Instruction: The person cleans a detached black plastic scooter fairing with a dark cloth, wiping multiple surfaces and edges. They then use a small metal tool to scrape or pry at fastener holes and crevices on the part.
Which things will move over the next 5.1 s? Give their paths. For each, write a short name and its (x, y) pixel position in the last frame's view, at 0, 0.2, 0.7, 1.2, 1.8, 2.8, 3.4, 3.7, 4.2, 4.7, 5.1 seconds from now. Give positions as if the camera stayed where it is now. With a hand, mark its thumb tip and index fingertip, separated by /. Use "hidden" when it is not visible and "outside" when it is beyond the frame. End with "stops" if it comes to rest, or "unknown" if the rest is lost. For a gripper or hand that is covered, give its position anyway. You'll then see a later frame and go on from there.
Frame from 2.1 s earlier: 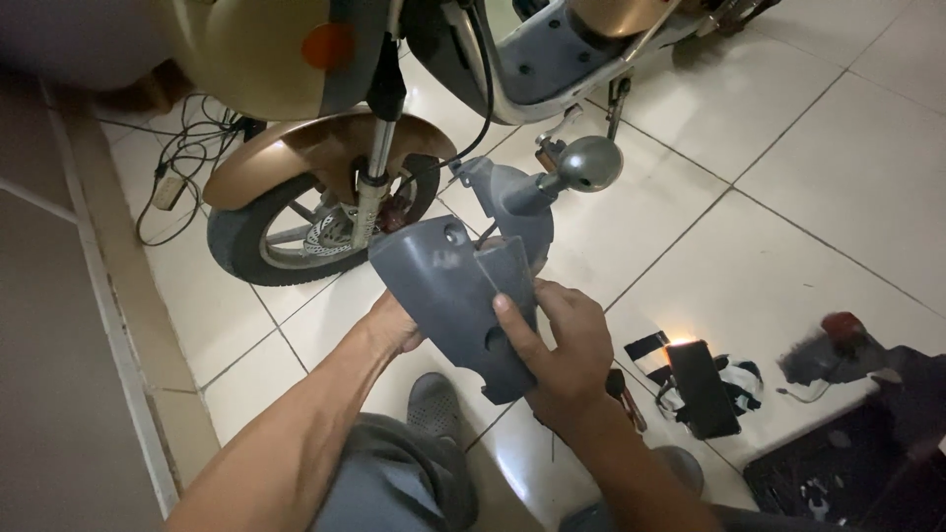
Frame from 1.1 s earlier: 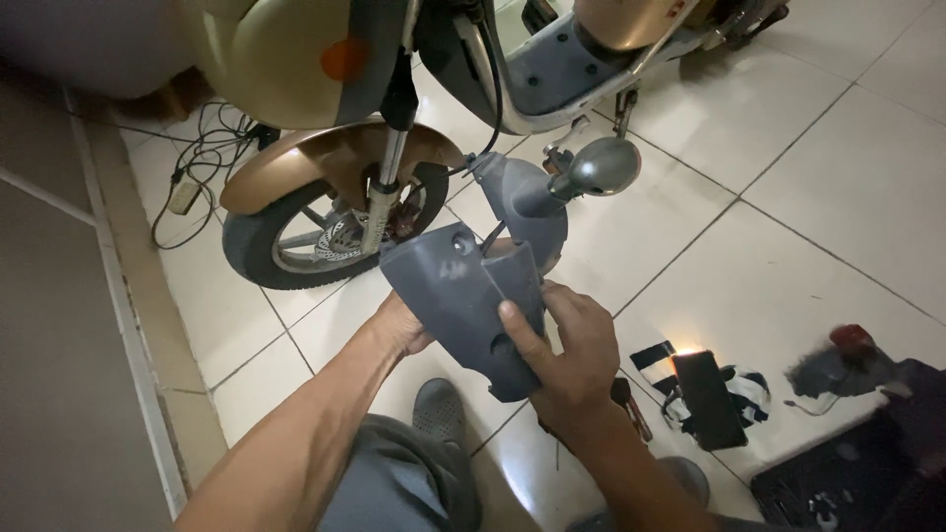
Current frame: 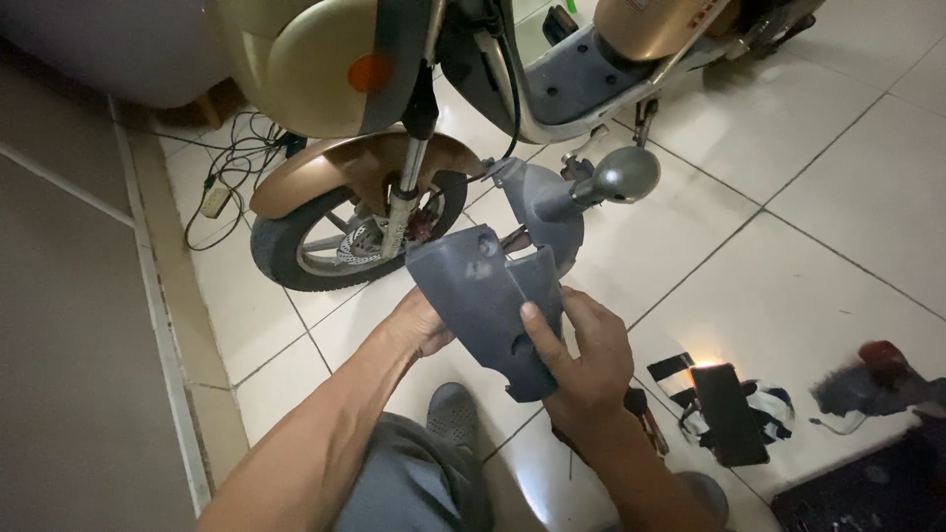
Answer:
black plastic scooter fairing with turn signal: (506, 284) (504, 284) (544, 279) (548, 279) (546, 275) (562, 273) (567, 269) (565, 271) (555, 273) stops
left hand: (474, 284)/(477, 280) (476, 285)/(478, 284) (500, 241)/(506, 255) (493, 249)/(488, 238) (498, 251)/(499, 233) (468, 234)/(484, 261) (472, 256)/(482, 244) (472, 256)/(483, 245) (480, 235)/(481, 243) stops
right hand: (526, 316)/(529, 305) (518, 328)/(532, 303) (581, 345)/(576, 304) (575, 298)/(575, 270) (572, 290)/(552, 289) (591, 299)/(568, 286) (595, 300)/(575, 290) (593, 293)/(573, 285) (588, 294)/(561, 282) (590, 295)/(565, 283) (602, 275)/(580, 275)

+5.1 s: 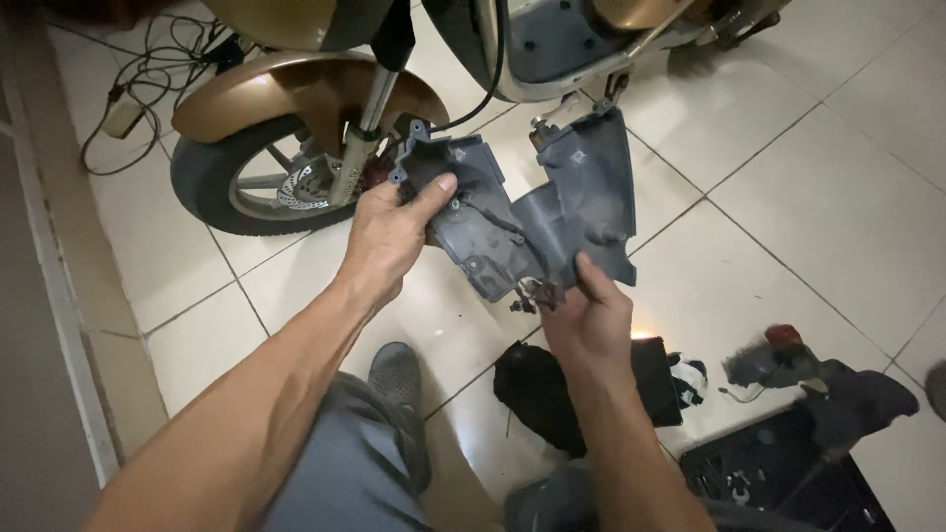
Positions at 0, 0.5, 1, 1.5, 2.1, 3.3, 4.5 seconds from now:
black plastic scooter fairing with turn signal: (535, 225) (528, 222) (526, 224) (518, 231) (518, 233) (526, 289) (530, 284)
left hand: (453, 177)/(452, 194) (452, 175)/(448, 187) (446, 178)/(445, 187) (448, 186)/(450, 205) (459, 195)/(466, 201) (481, 220)/(475, 239) (476, 202)/(468, 221)
right hand: (584, 235)/(560, 233) (562, 243)/(561, 261) (562, 254)/(546, 265) (550, 260)/(528, 279) (528, 280)/(537, 270) (573, 270)/(599, 247) (602, 266)/(582, 252)

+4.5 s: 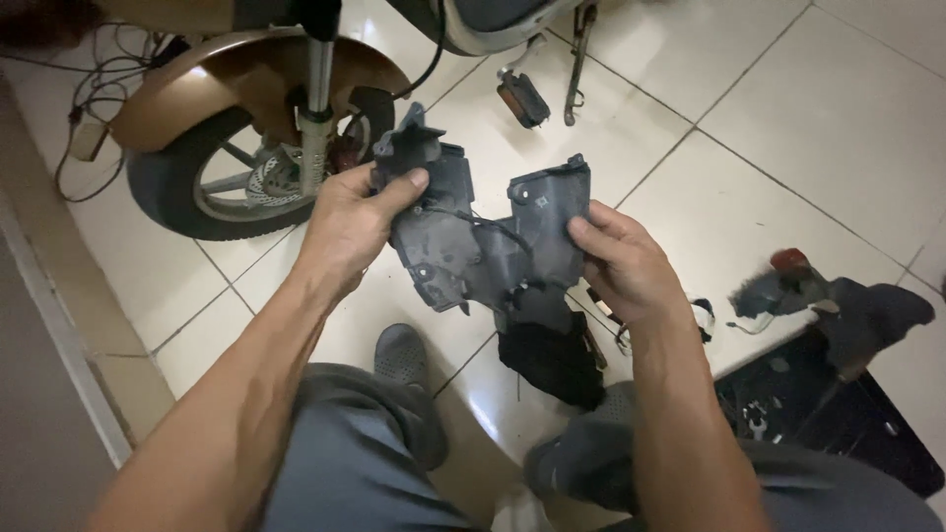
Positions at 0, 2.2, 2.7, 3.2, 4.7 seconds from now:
black plastic scooter fairing with turn signal: (498, 251) hidden hidden (496, 274) (529, 351)
small metal clip nut: hidden hidden (810, 386) (866, 308) (523, 227)
right hand: (571, 221)/(550, 210) (781, 399)/(784, 400) (807, 389)/(815, 387) (870, 326)/(896, 297) (540, 236)/(535, 223)

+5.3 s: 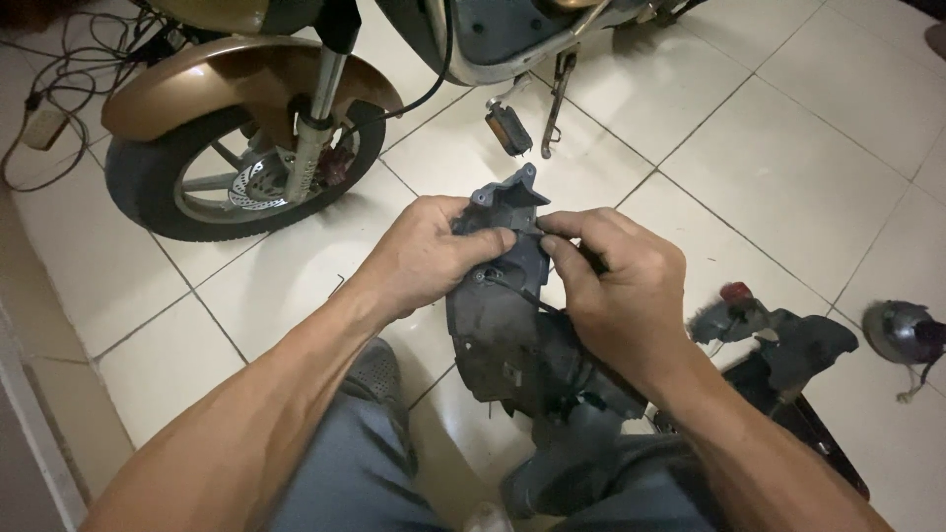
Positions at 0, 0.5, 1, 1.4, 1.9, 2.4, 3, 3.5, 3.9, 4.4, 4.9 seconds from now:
black plastic scooter fairing with turn signal: (523, 343) (532, 337) (548, 327) (562, 323) (569, 329) (560, 339) (550, 334) (542, 338) stops
small metal clip nut: (534, 232) (548, 232) hidden hidden hidden (589, 230) (581, 233) (561, 233) (559, 233) stops
left hand: (513, 231)/(517, 245) (526, 228)/(532, 248) (539, 236)/(559, 218) (532, 253)/(550, 215) (540, 235)/(544, 240) (540, 230)/(538, 247) (526, 228)/(520, 249) (526, 230)/(523, 245) (534, 235)/(535, 248) stops
right hand: (553, 234)/(542, 224) (560, 240)/(557, 230) (565, 240)/(564, 228) (572, 240)/(571, 227) (587, 236)/(580, 226) (609, 230)/(583, 236) (602, 232)/(574, 240) (581, 241)/(572, 233) (570, 237)/(565, 230) stops

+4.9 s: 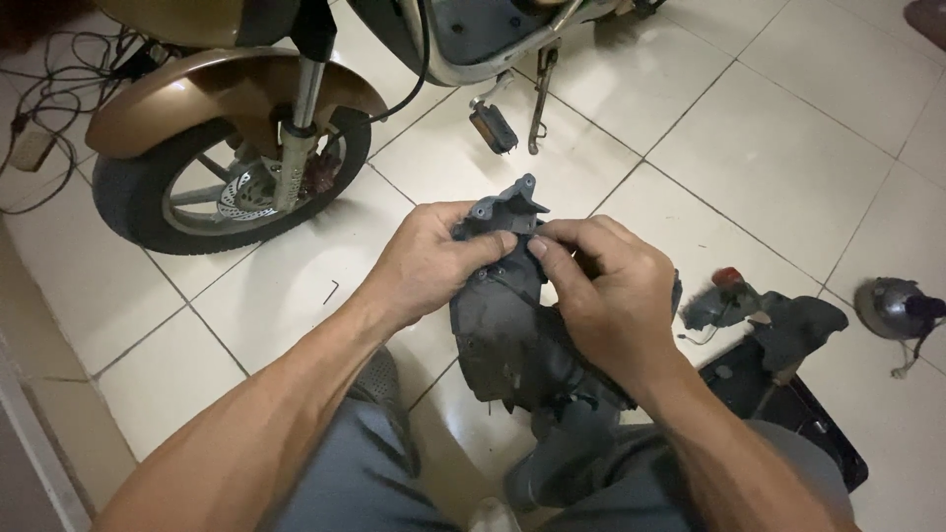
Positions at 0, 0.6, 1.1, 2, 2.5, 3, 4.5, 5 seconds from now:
small metal clip nut: (532, 236) (551, 238) (574, 238) (543, 234) (529, 235) (526, 238) (521, 246) (518, 246)
left hand: (512, 232)/(516, 249) (511, 239)/(518, 251) (511, 234)/(522, 246) (506, 236)/(515, 248) (505, 235)/(512, 250) (505, 236)/(510, 250) (522, 253)/(517, 241) (514, 251)/(510, 248)
right hand: (542, 238)/(539, 233) (569, 246)/(554, 237) (596, 242)/(571, 241) (565, 244)/(557, 225) (545, 243)/(532, 228) (541, 240)/(530, 227) (530, 249)/(526, 234) (533, 246)/(524, 236)

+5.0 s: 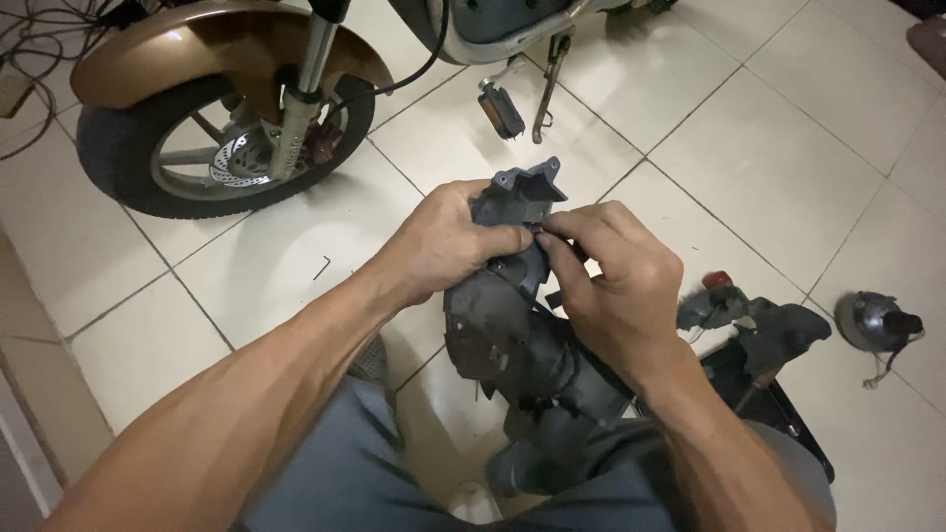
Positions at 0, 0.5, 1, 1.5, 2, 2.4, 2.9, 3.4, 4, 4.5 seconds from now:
black plastic scooter fairing with turn signal: (528, 340) (524, 340) (525, 332) (525, 304) (512, 288) (510, 275) (509, 291) (514, 288) (518, 270) (488, 265)
small metal clip nut: (537, 229) hidden hidden hidden (511, 195) (507, 197) (502, 200) (497, 203) (436, 156) (470, 176)
left hand: (528, 235)/(524, 232) (548, 238)/(534, 232) (537, 236)/(521, 219) (522, 234)/(519, 217) (510, 208)/(499, 195) (500, 241)/(514, 196) (519, 279)/(514, 221) (497, 222)/(487, 197) (434, 169)/(428, 155) (470, 190)/(452, 172)
right hand: (551, 231)/(544, 219) (547, 232)/(544, 222) (552, 232)/(559, 222) (582, 228)/(577, 211) (572, 248)/(557, 233) (536, 230)/(515, 247) (536, 245)/(522, 261) (586, 254)/(595, 236) (610, 256)/(641, 181) (528, 241)/(539, 211)

